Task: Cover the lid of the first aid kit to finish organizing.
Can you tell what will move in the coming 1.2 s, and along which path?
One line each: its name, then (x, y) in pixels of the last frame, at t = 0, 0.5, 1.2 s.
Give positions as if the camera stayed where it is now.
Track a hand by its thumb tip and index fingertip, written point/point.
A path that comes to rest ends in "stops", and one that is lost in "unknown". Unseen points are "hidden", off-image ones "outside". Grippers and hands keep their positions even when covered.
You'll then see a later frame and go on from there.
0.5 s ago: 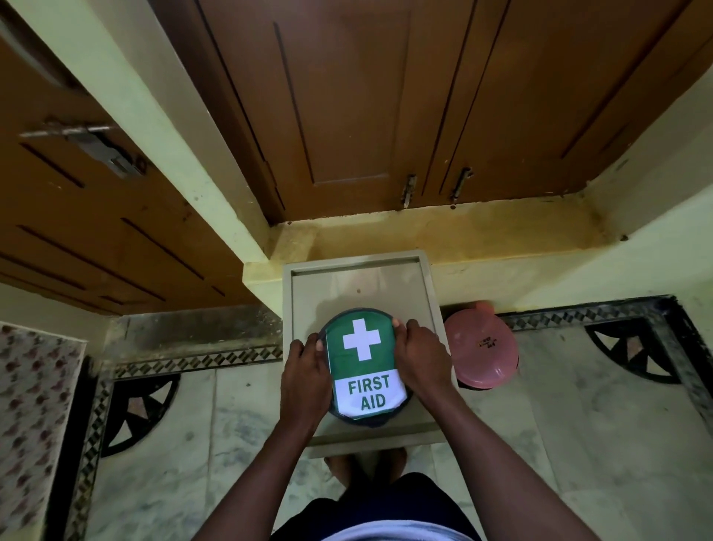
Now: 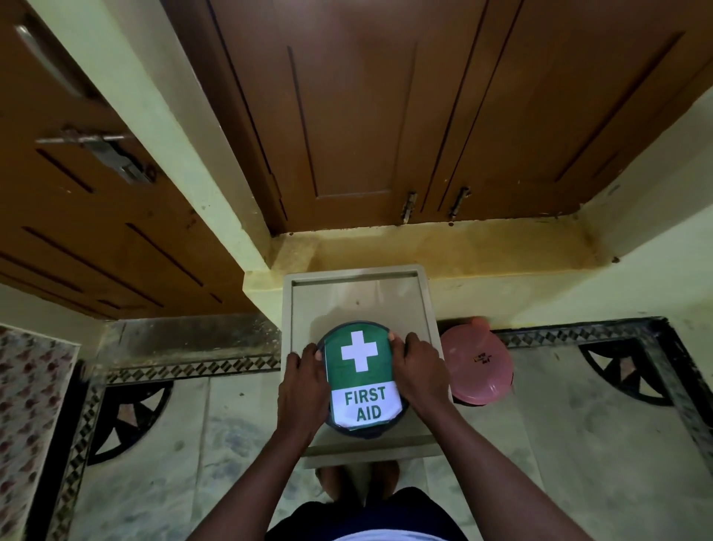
round first aid box with green label: (362, 377) (361, 378) (359, 327)
left hand: (318, 354)/(318, 349) (336, 409)/(323, 380) (335, 353)/(324, 331)
right hand: (394, 334)/(404, 357) (400, 400)/(413, 386) (396, 345)/(406, 338)

